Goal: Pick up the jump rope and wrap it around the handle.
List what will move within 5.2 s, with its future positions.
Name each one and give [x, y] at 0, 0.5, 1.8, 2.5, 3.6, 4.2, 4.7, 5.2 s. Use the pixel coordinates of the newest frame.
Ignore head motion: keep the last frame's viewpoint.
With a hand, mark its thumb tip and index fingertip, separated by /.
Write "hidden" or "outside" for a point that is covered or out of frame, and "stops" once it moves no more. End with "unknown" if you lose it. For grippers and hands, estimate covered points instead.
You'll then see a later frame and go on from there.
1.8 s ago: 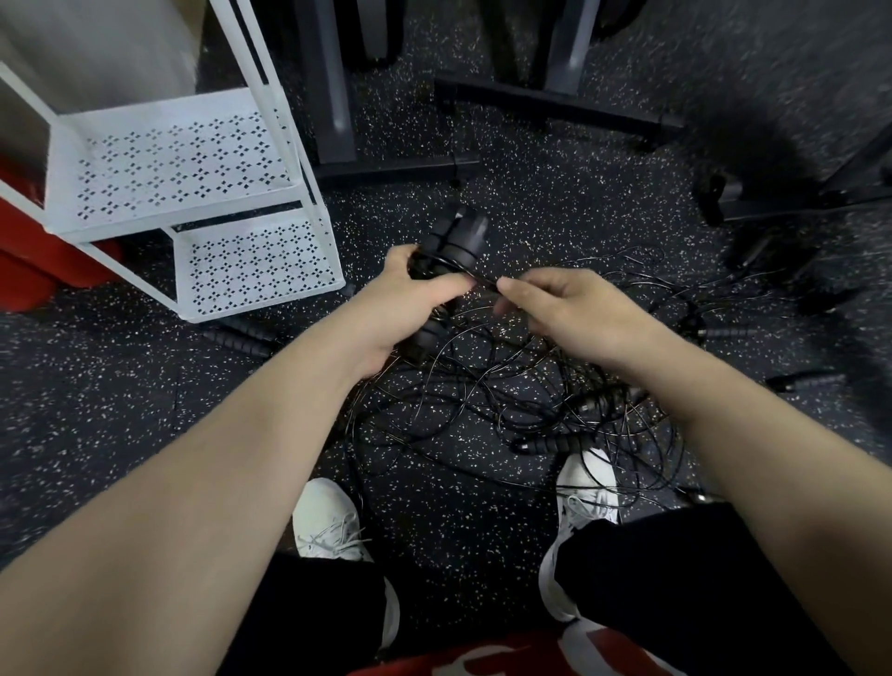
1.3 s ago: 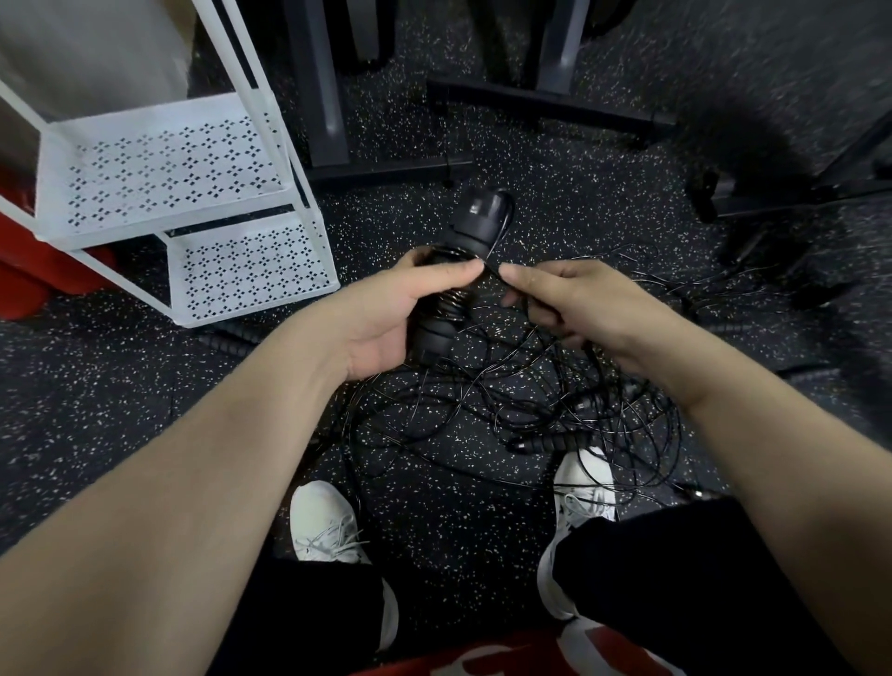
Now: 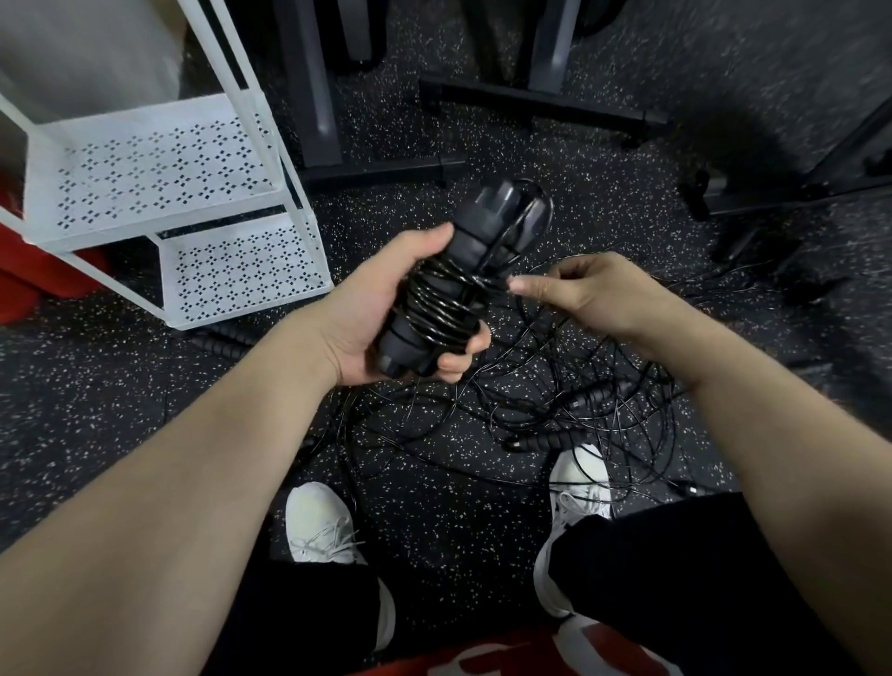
black jump rope with foam handles: [453, 283] [490, 378] [456, 322] [476, 284] [477, 298] [486, 296] [460, 235] [497, 270]
left hand: [468, 240]/[507, 300] [518, 396]/[490, 335] [494, 313]/[446, 293] [485, 256]/[509, 293] [501, 260]/[517, 302] [519, 248]/[532, 301] [492, 266]/[465, 229] [517, 313]/[503, 259]
right hand: [509, 282]/[542, 307] [493, 327]/[522, 311] [506, 299]/[506, 320] [501, 234]/[533, 281] [523, 207]/[557, 289] [523, 211]/[529, 270] [532, 223]/[531, 264] [518, 262]/[511, 268]

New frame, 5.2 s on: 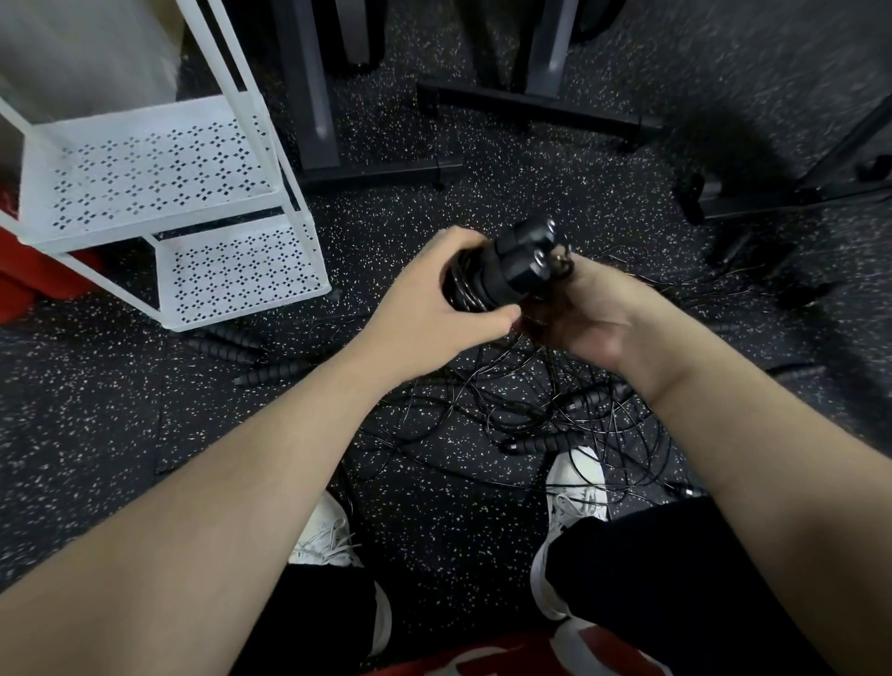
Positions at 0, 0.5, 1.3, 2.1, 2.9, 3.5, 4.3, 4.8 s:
black jump rope with foam handles: [495, 272] [469, 255] [454, 293] [464, 308] [459, 320] [463, 274] [464, 322] [460, 315]
left hand: [514, 314]/[501, 260] [496, 259]/[479, 225] [452, 241]/[465, 264] [484, 260]/[494, 292] [488, 266]/[478, 271] [490, 274]/[450, 287] [509, 280]/[479, 282] [457, 225]/[471, 255]
right hand: [516, 264]/[508, 270] [515, 232]/[522, 210] [491, 247]/[496, 215] [503, 239]/[491, 215] [509, 246]/[500, 213] [475, 255]/[484, 262] [529, 213]/[501, 224] [483, 296]/[473, 279]

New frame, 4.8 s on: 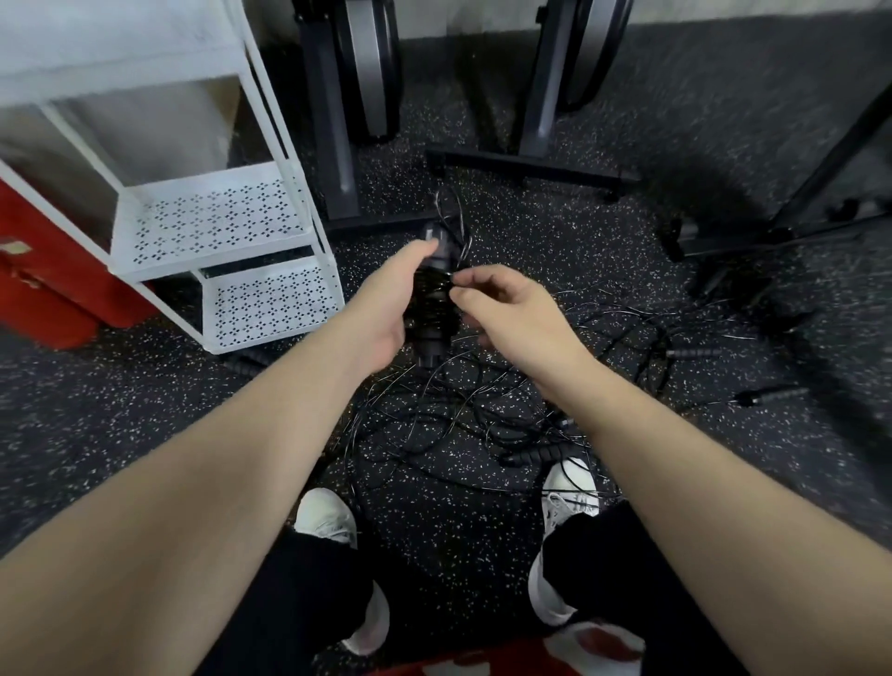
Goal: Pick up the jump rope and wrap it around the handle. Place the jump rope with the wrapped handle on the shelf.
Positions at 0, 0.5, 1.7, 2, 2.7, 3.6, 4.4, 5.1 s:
black jump rope with foam handles: [433, 295] [318, 118] hidden hidden outside outside hidden hidden
left hand: [439, 243]/[452, 267] [347, 39]/[371, 97] unknown
right hand: [456, 290]/[449, 279] [330, 168]/[388, 87] outside outside outside outside [493, 346]/[482, 340] [476, 418]/[462, 411]

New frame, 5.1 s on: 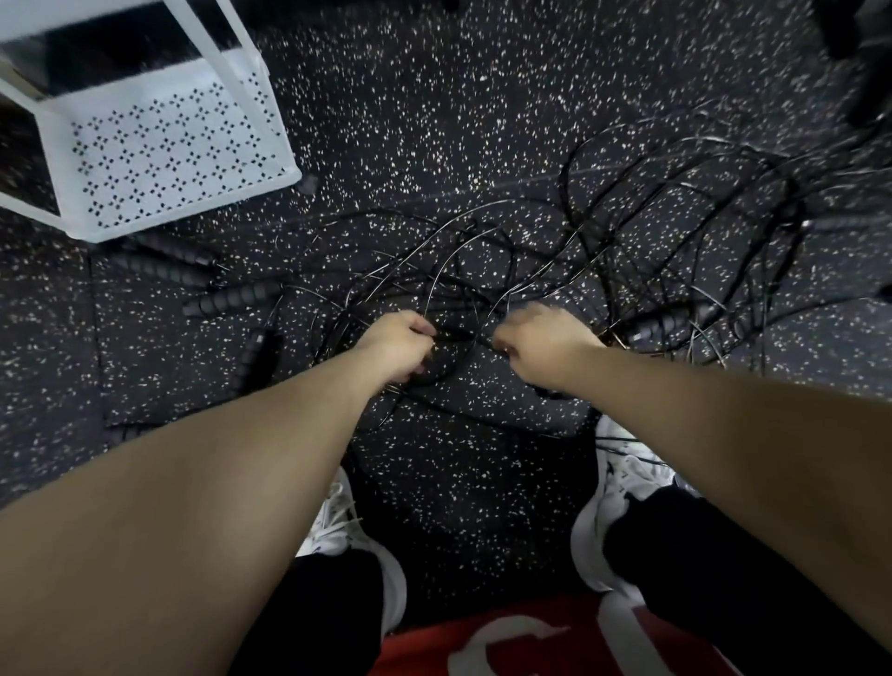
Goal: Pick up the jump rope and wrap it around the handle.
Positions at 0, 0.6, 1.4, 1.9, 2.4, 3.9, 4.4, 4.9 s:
black jump rope with ribbed foam handles: hidden hidden [474, 290] [498, 227] [695, 78] outside outside [803, 211]
left hand: [424, 341]/[439, 331] [420, 329]/[430, 328] [423, 332]/[428, 318] [374, 233]/[420, 227] [538, 134]/outside outside outside unknown
right hand: [515, 348]/[492, 334] [465, 371]/[465, 359] [499, 271]/[533, 292] [596, 174]/[577, 251] unknown

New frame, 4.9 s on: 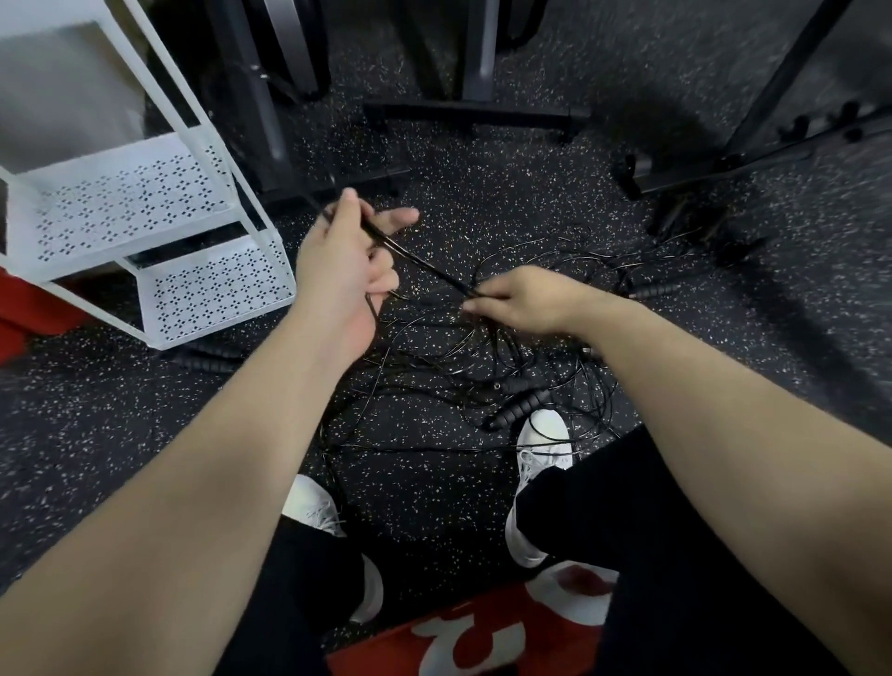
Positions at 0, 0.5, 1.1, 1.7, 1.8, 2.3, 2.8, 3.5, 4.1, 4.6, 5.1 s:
black jump rope with ribbed foam handles: [432, 272] [448, 334] [478, 311] [446, 348] [445, 365] [453, 356] [485, 354] [529, 330] [482, 357] [512, 417] [430, 460]
left hand: [353, 199]/[371, 218] [358, 189]/[394, 216] [482, 296]/[489, 331] [438, 225]/[439, 260] [426, 219]/[430, 254] [390, 198]/[391, 234] [395, 300]/[385, 286] [479, 371]/[475, 357] [466, 316]/[472, 324] [524, 388]/[543, 387] [489, 489]/[474, 395]
right hand: [464, 304]/[469, 315] [483, 225]/[489, 263] [499, 183]/[471, 222] [449, 392]/[429, 360] [441, 382]/[429, 380] [426, 347]/[449, 364] [459, 254]/[457, 309] [511, 196]/[536, 243] [494, 270]/[503, 277] [520, 310]/[485, 329] [633, 358]/[573, 372]

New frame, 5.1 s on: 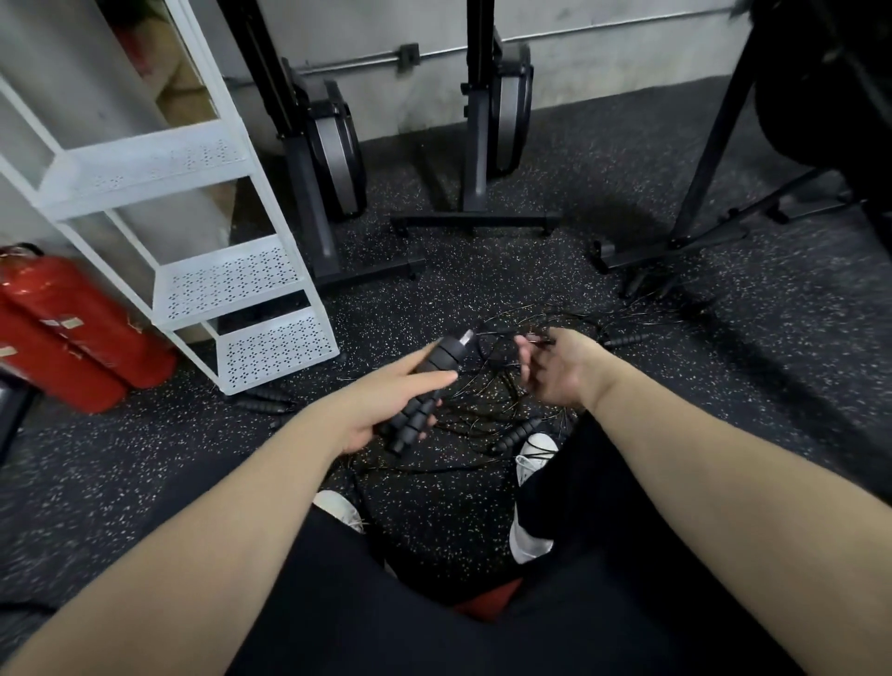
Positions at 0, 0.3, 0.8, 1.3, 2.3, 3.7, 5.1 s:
black jump rope with ribbed foam handles: [429, 390] [444, 362] [410, 349] [409, 381] [372, 386] [455, 467] [413, 403]
left hand: [457, 376]/[451, 338] [450, 389]/[436, 330] [410, 370]/[398, 319] [430, 376]/[427, 377] [396, 397]/[402, 400] [448, 500]/[435, 447] [425, 429]/[398, 393]
right hand: [557, 334]/[520, 344] [498, 357]/[505, 307] [478, 324]/[490, 360] [479, 319]/[476, 333] [416, 430]/[414, 437] [431, 427]/[452, 423] [425, 427]/[450, 452]

